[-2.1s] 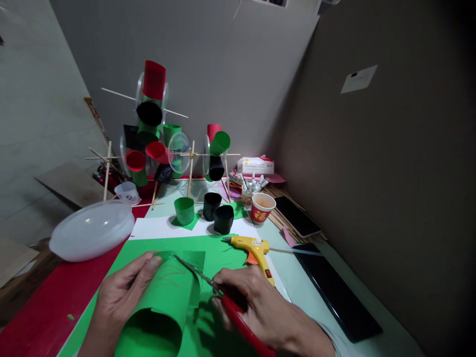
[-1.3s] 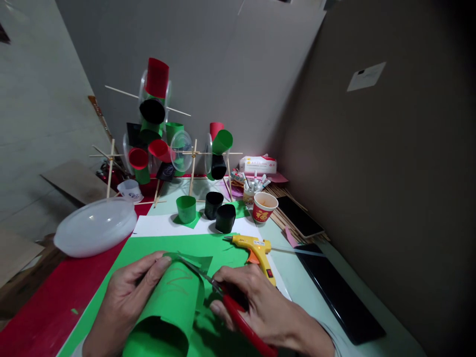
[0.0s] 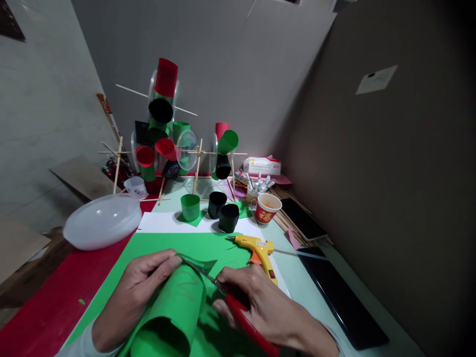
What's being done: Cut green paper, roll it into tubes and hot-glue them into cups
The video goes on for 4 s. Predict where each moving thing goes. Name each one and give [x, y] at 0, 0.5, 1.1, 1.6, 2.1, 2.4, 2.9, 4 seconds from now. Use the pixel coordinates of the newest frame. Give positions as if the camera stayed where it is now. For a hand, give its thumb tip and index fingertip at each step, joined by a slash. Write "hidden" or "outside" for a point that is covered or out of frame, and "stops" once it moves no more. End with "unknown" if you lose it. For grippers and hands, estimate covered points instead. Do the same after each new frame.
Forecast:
green paper tube with base: [171, 309] [165, 311] [170, 280] [166, 287] [173, 295] [174, 297] [166, 301] [151, 304]
red-handled scissors: [231, 299] [232, 300] [237, 288] [237, 289] [235, 289] [237, 291] [237, 300] [235, 300]
left hand: [183, 257]/[170, 280] [183, 254]/[170, 278] [172, 248]/[174, 246] [168, 252]/[168, 248] [173, 257]/[175, 255] [175, 259]/[176, 258] [170, 256]/[173, 257] [169, 246]/[165, 260]
right hand: [215, 307]/[223, 305] [221, 304]/[232, 314] [220, 294]/[232, 294] [216, 303]/[226, 292] [210, 315]/[230, 291] [211, 307]/[232, 293] [221, 302]/[231, 302] [221, 308]/[237, 310]

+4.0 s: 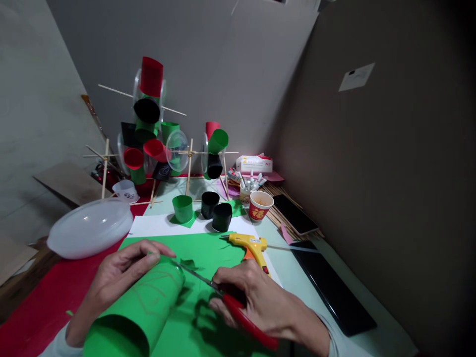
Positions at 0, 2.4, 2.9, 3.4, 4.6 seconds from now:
green paper tube with base: [141, 309] hidden [163, 300] [160, 300] [153, 309]
right hand: [214, 308]/[229, 308] [198, 306]/[212, 290] [204, 302]/[217, 300] [208, 302]/[226, 303] [213, 306]/[232, 306]

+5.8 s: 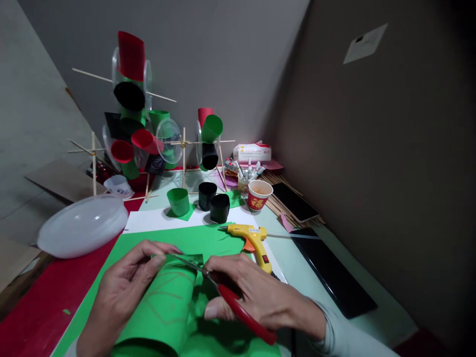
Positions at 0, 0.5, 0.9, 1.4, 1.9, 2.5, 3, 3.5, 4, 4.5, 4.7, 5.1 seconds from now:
green paper tube with base: [161, 307] [166, 312] [160, 310] [166, 306] [163, 308] [159, 310] [152, 310] [158, 287] [157, 295] [154, 300] stops
right hand: [194, 320]/[216, 291] [192, 322]/[220, 293] [198, 314]/[217, 294] [193, 323]/[213, 292] [196, 316]/[216, 297] [203, 299]/[227, 300] [207, 299]/[227, 298] [203, 290]/[216, 292] [203, 295]/[219, 292] [198, 306]/[221, 291] [194, 315]/[217, 292] [193, 314]/[219, 291]

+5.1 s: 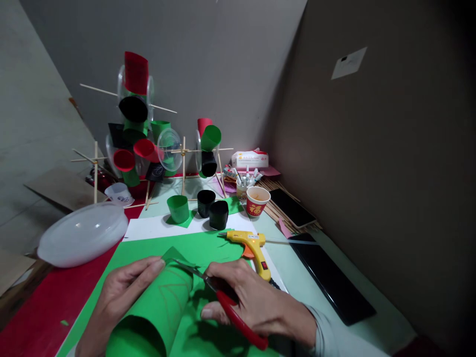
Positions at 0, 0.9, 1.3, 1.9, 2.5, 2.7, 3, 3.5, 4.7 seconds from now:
green paper tube with base: [156, 307] [153, 309] [156, 309] [154, 311] [151, 314] [146, 324] [145, 316] [153, 328] [154, 330]
red-handled scissors: [220, 294] [221, 296] [221, 293] [221, 291] [221, 294] [226, 281] [233, 267] [222, 304] [227, 298]
left hand: [164, 264]/[161, 262] [165, 259]/[163, 263] [166, 260]/[164, 259] [171, 261]/[167, 264] [175, 264]/[172, 270] [175, 270]/[173, 282] [170, 265]/[177, 277] [174, 278]/[179, 295] [170, 280]/[172, 293]
right hand: [194, 322]/[219, 298] [206, 303]/[227, 302] [209, 298]/[229, 300] [200, 310]/[213, 300] [207, 299]/[228, 303] [202, 293]/[229, 294] [212, 277]/[238, 299] [214, 284]/[202, 343] [232, 277]/[212, 334]

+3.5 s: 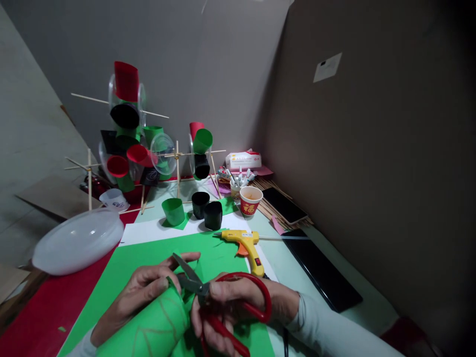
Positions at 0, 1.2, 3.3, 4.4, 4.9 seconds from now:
green paper tube with base: [149, 325] [150, 327] [162, 293] [199, 275] [204, 275]
red-handled scissors: [216, 299] [220, 294] [231, 251] [249, 244] [253, 247]
left hand: [169, 277]/[175, 294] [165, 279]/[168, 292] [185, 249]/[184, 259] unknown
right hand: [207, 280]/[197, 338] [224, 273]/[207, 329] [215, 266]/[212, 244] [224, 245]/[230, 234] [229, 244]/[235, 237]

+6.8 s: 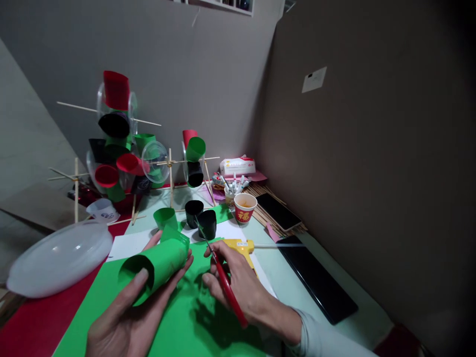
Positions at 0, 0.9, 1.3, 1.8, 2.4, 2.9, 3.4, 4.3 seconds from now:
green paper tube with base: [155, 268] [159, 274] [162, 276] [164, 276] [161, 272] [163, 280] [163, 283] [164, 287]
red-handled scissors: [219, 271] [210, 283] [211, 280] [211, 281] [212, 285] [211, 282] stops
left hand: [143, 262]/[148, 242] [148, 278]/[157, 257] [155, 288]/[158, 262] [151, 287]/[158, 268] [155, 273]/[157, 251] [155, 279]/[154, 246] unknown
right hand: [203, 281]/[207, 264] [195, 291]/[202, 276] [194, 284]/[202, 276] [199, 285]/[204, 279] [191, 291]/[197, 279] [195, 290]/[196, 276] [190, 289]/[197, 280] [188, 290]/[203, 286]

